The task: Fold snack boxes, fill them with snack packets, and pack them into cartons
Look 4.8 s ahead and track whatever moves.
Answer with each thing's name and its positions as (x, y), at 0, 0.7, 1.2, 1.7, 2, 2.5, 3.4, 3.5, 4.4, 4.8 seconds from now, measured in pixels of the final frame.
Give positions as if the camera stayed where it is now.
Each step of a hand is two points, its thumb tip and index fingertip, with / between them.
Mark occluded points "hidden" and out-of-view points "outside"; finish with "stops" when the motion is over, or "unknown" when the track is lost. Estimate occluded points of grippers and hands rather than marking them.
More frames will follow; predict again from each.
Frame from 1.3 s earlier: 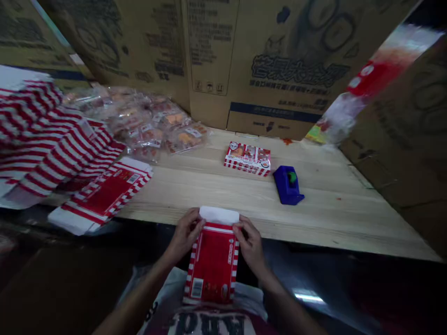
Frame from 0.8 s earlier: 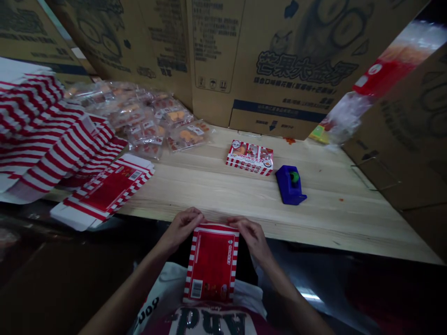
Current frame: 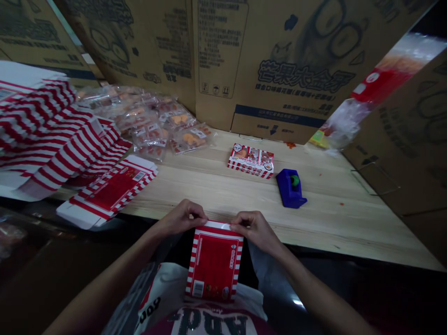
red and white striped snack box: (215, 262) (218, 260) (223, 255) (219, 245) (212, 248) (208, 254) (216, 200) (223, 200) (253, 153) (255, 154)
red and white striped snack box: (110, 190) (110, 190) (110, 190) (110, 190) (110, 190) (110, 190) (110, 190) (110, 190) (107, 185) (169, 193)
left hand: (207, 220)/(205, 226) (208, 220)/(209, 221) (214, 226)/(210, 220) (224, 207)/(220, 206) (233, 215)/(230, 213) (231, 224)/(232, 222) (246, 242)/(256, 216) (211, 216)/(211, 192) (120, 181)/(102, 163) (175, 207)/(155, 169)
right hand: (230, 226)/(233, 231) (279, 203)/(276, 200) (304, 191)/(301, 195) unknown

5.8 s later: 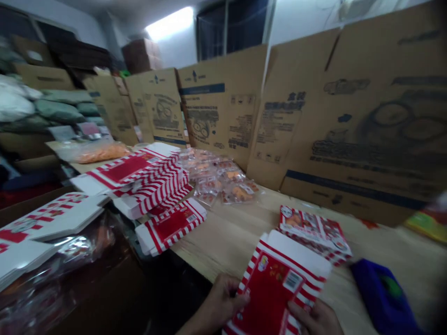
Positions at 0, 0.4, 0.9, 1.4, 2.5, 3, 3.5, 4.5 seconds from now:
red and white striped snack box: (276, 293) outside outside outside outside outside outside outside
left hand: (252, 297)/(252, 309) (252, 279)/(252, 257) (249, 282)/(247, 283) (250, 293)/(249, 297) (262, 309)/(262, 305) (267, 305)/(265, 303) (273, 277)/(266, 272) (268, 307)/(269, 308)
right hand: (286, 299)/(282, 293) outside/(283, 306) (295, 318)/(290, 317) (293, 328)/(286, 320) outside (414, 317)/(412, 327) outside (266, 315)/(277, 325)

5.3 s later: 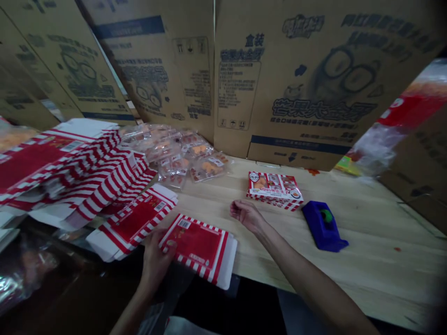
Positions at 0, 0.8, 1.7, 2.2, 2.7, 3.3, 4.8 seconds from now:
red and white striped snack box: (200, 248) (196, 244) (207, 242) (210, 243) (215, 245) (243, 284) (255, 331)
clear plastic snack packet: (209, 167) (203, 162) (268, 256) (267, 247) (248, 242) hidden hidden
left hand: (176, 238)/(168, 230) (201, 272)/(216, 227) (220, 265)/(228, 227) (223, 268)/(231, 228) (231, 267)/(232, 227) (235, 262)/(227, 232) (243, 266)/(240, 273)
right hand: (234, 202)/(232, 206) (211, 157)/(205, 151) (249, 247)/(241, 231) (244, 240)/(237, 234) (255, 259)/(252, 243) (265, 260)/(274, 251) (268, 278)/(275, 282)

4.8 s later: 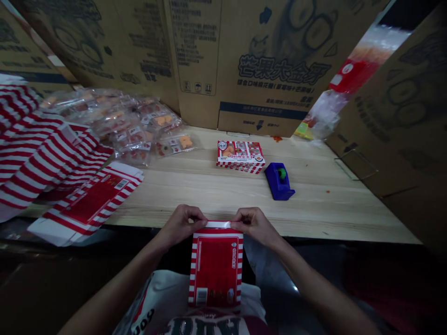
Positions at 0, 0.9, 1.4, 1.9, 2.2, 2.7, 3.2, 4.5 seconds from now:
red and white striped snack box: (217, 265) (221, 266) (223, 256) (221, 254) (195, 244) (190, 252) (200, 251) (227, 172)
left hand: (207, 222)/(206, 228) (218, 229)/(214, 224) (220, 225)/(214, 219) (217, 216)/(210, 210) (213, 207)/(210, 204) (214, 218)/(215, 214) (216, 224)/(217, 218) unknown
right hand: (229, 226)/(235, 228) (243, 227)/(241, 227) (291, 183)/(290, 188) (295, 197)/(290, 201) (281, 201)/(281, 206) (214, 223)/(223, 222) (226, 223)/(217, 223) (253, 171)/(253, 164)

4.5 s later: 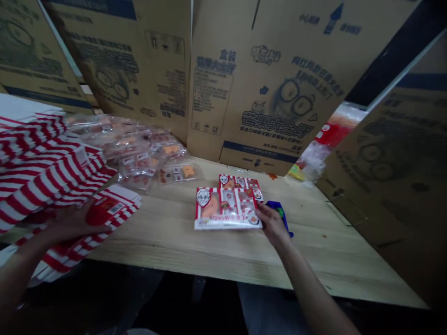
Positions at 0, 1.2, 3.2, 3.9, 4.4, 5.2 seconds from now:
red and white striped snack box: (228, 208) (243, 183) stops
red and white striped snack box: hidden (213, 245) (226, 258) (212, 263) (204, 272) (203, 285)
right hand: (253, 210)/(252, 202) (220, 248)/(216, 237) (232, 253)/(228, 243) (229, 252)/(224, 239) (225, 252)/(221, 238) (219, 261)/(222, 263)

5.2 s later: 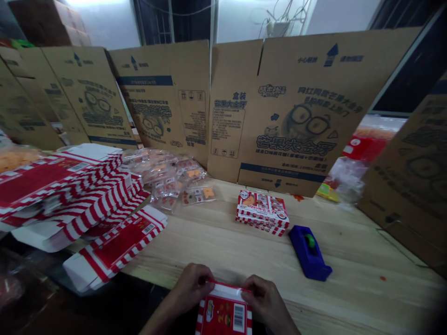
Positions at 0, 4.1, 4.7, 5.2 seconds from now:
red and white striped snack box: (223, 315) hidden (208, 317) (200, 328)
right hand: (241, 291)/(245, 295) (321, 256)/(319, 261) (312, 280)/(310, 286) (235, 289)/(246, 292)

